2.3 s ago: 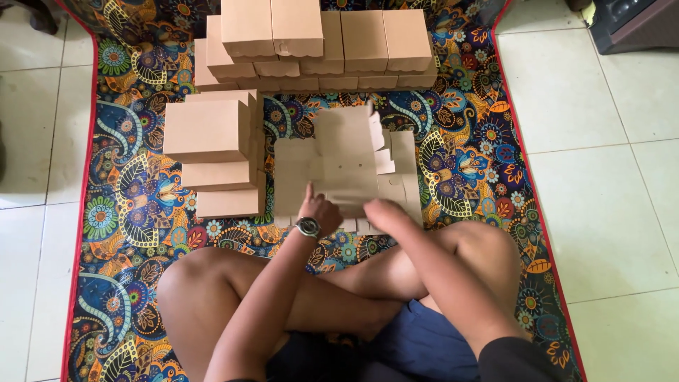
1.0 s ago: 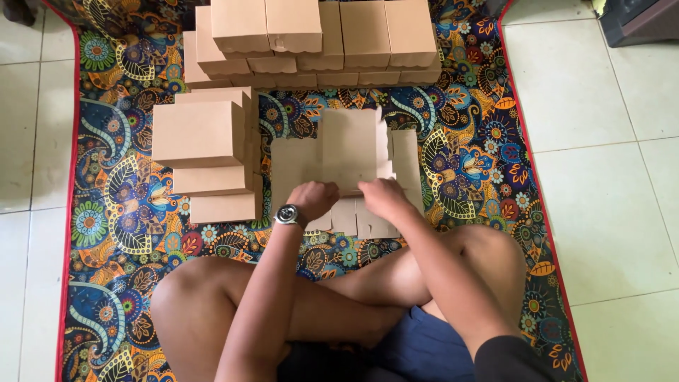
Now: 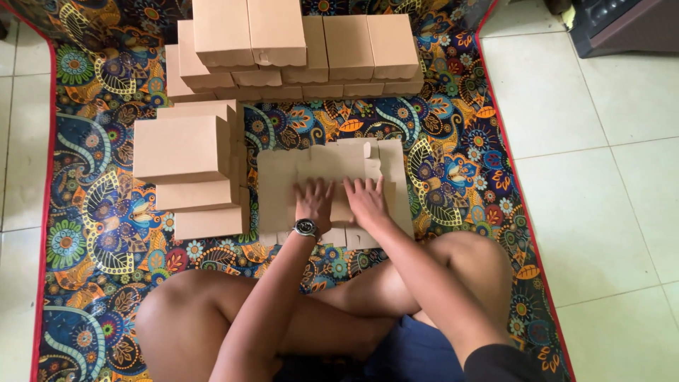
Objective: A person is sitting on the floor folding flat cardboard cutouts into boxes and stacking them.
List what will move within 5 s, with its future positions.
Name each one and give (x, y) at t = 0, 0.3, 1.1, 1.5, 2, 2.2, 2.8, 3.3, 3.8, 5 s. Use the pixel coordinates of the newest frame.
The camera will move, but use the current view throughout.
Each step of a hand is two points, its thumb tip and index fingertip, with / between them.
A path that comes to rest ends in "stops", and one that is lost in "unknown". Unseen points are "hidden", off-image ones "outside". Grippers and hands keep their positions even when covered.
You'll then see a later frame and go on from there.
brown cardboard box cutout: (342, 187) (336, 187) (345, 204) (351, 194) (351, 204) (349, 203) (342, 209) (341, 206) (349, 195) (355, 199)
left hand: (324, 222)/(331, 182) (345, 219)/(330, 213) (308, 170)/(303, 159) (313, 164)/(314, 151) (319, 184)/(319, 166) (317, 169)/(322, 168) (323, 194)/(331, 187) (321, 197)/(331, 188) (327, 201)/(333, 189) (328, 193)/(333, 185)
right hand: (354, 221)/(347, 179) (360, 216)/(354, 210) (374, 169)/(369, 156) (375, 139)/(380, 126) (372, 165)/(369, 147) (373, 162)/(370, 162) (345, 189)/(341, 176) (352, 180)/(361, 177) (395, 142)/(397, 144) (389, 157)/(396, 155)

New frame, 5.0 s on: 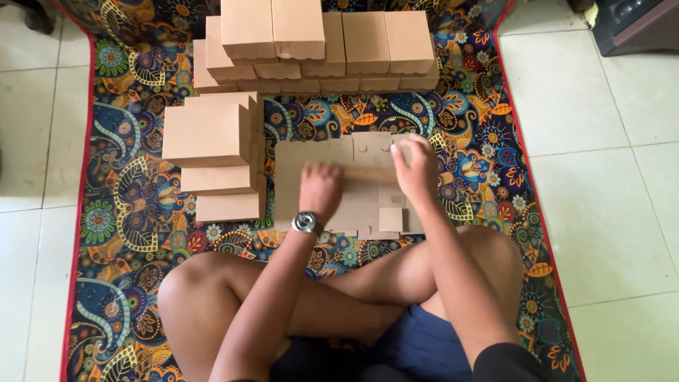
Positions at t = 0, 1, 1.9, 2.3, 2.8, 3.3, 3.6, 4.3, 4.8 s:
brown cardboard box cutout: (359, 189) (353, 165) (359, 166) (358, 166) (360, 169) (360, 169) (333, 164) (328, 158) (330, 158)
left hand: (333, 182)/(338, 175) (311, 191)/(311, 195) (328, 193)/(323, 184) (329, 195)/(325, 184) (347, 201)/(339, 200) (336, 200)/(326, 185) (298, 189)/(290, 167) (338, 181)/(335, 182) (342, 189)/(348, 183)
right hand: (392, 147)/(399, 147) (324, 226)/(326, 221) (343, 194)/(342, 193) (341, 199)/(341, 191) (347, 207)/(341, 194) (351, 204)/(347, 198) (373, 194)/(392, 176) (363, 183)/(362, 187) (350, 188)/(353, 195)

